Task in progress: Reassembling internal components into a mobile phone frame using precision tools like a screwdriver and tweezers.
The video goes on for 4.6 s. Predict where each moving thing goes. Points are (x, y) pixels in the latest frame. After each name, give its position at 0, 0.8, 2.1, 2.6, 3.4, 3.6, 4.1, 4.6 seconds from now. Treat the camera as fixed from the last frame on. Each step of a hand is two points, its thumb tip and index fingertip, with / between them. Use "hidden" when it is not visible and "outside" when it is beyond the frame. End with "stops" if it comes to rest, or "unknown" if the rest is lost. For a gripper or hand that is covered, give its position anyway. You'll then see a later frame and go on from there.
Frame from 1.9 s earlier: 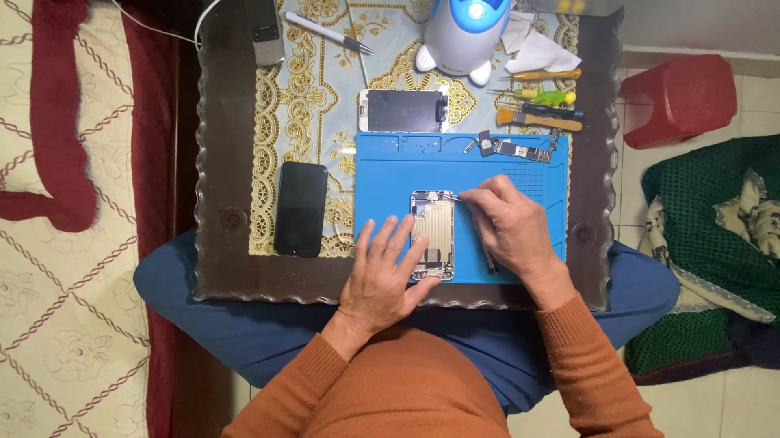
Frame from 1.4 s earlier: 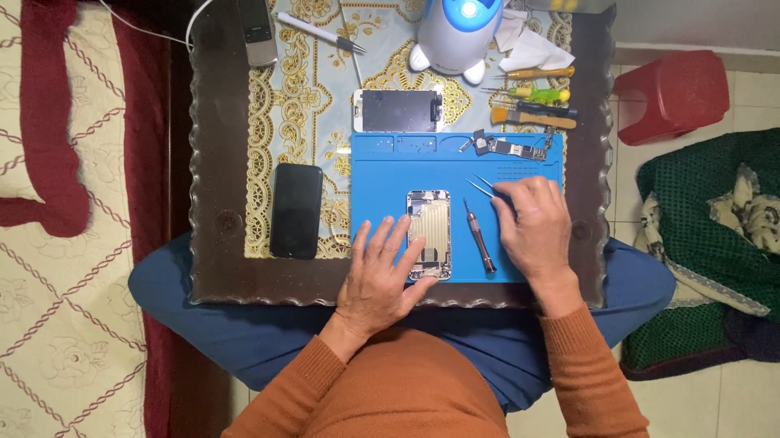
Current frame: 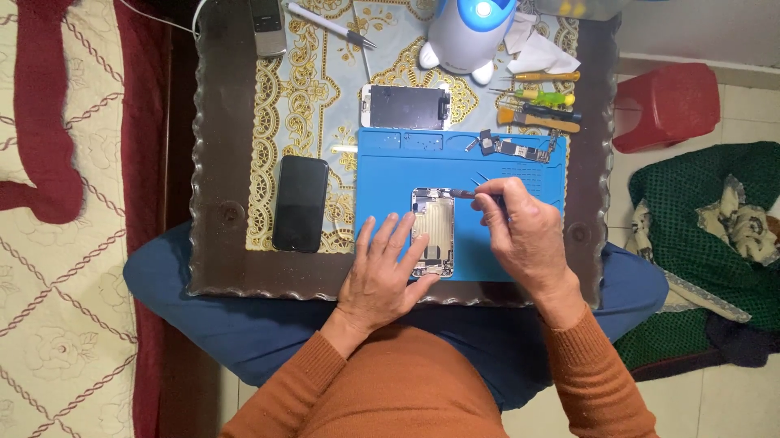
dark precision screwdriver: (477, 196) (464, 190) (456, 184) (457, 186) (493, 195) (497, 204) (485, 213) (485, 213)
left hand: (438, 274)/(426, 234) (437, 274)/(426, 234) (438, 274)/(426, 234) (439, 274)/(426, 233) (439, 272)/(426, 233) (418, 246)/(413, 228) (409, 204)/(423, 207) (417, 207)/(425, 211)
right hand: (477, 197)/(478, 193) (469, 187)/(472, 185) (461, 178)/(447, 155) (465, 181)/(447, 154) (503, 187)/(488, 161) (510, 194)/(498, 168) (505, 202)/(491, 176) (503, 200)/(490, 175)

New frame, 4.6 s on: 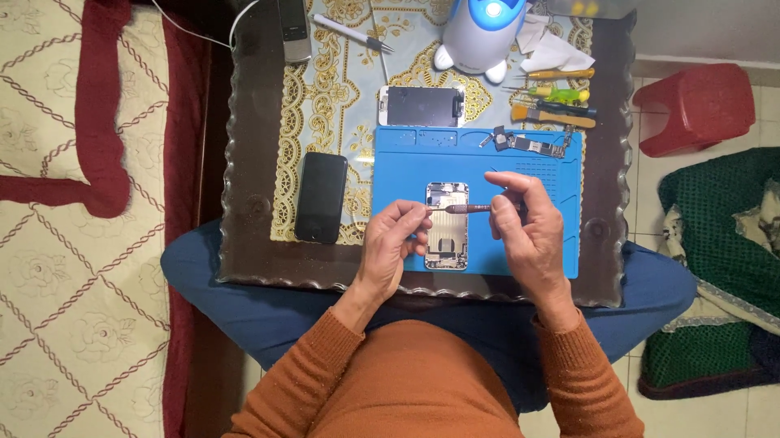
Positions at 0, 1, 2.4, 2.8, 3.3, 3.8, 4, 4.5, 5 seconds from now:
dark precision screwdriver: (480, 208) (470, 213) (497, 198) (489, 199) (487, 199) (473, 196) stops
left hand: (420, 206)/(429, 211) (418, 205)/(426, 211) (434, 269)/(431, 253) stops
right hand: (500, 197)/(487, 172) (484, 209)/(474, 211) (501, 197)/(500, 198) (491, 199)/(491, 203) (490, 200)/(487, 203) (476, 196)/(483, 198) (469, 192)/(478, 193) (480, 188)/(490, 194) (471, 199)/(473, 182)

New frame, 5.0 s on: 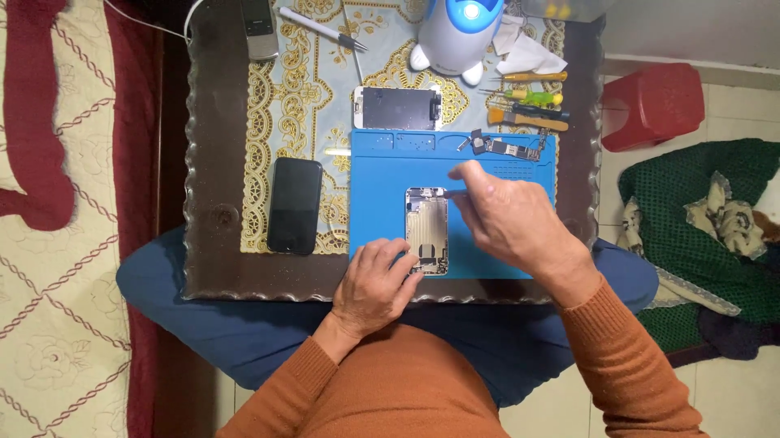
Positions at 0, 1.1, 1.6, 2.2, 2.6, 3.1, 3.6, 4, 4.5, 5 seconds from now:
right hand: (459, 199)/(460, 181) (457, 179)/(465, 185) (462, 185)/(473, 184) (457, 183)/(475, 185) (459, 181)/(478, 187) (463, 182)/(482, 186) (462, 177)/(475, 188) (464, 196)/(472, 188) (471, 192)/(478, 196) (467, 193)/(473, 197)

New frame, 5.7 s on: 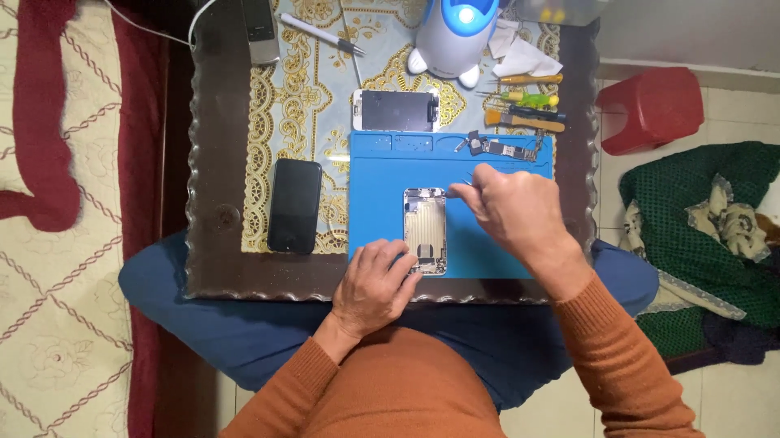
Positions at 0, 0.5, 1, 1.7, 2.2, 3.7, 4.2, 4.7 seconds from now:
dark precision screwdriver: (459, 193) (490, 222) (476, 181) (475, 167) (465, 170) (466, 164) (469, 160) (485, 160)
left hand: (420, 271)/(416, 257) (426, 274)/(420, 257) (423, 245)/(422, 230) (414, 174)/(411, 153) (416, 174)/(413, 148) unknown
right hand: (459, 188)/(488, 193) (490, 227)/(493, 220) (480, 189)/(477, 178) (484, 181)/(476, 167) (474, 181)/(465, 167) (475, 174)/(467, 162) (478, 172)/(470, 159) (492, 177)/(492, 158)

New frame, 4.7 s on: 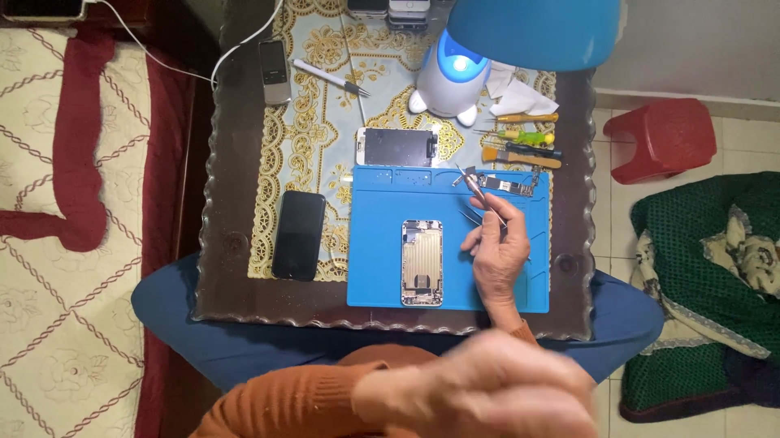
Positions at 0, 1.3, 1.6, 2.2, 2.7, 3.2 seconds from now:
dark precision screwdriver: (481, 198) (459, 202) (459, 203) (454, 202) (453, 220) (450, 227)
left hand: (535, 383)/(543, 403) (410, 236)/(406, 250) (410, 235)/(405, 250) (410, 235)/(406, 248) (395, 206)/(403, 206) (400, 204)/(409, 205)
right hand: (488, 215)/(489, 197) (469, 210)/(462, 201) (466, 211)/(460, 201) (462, 210)/(456, 201) (471, 226)/(462, 218) (464, 233)/(456, 224)

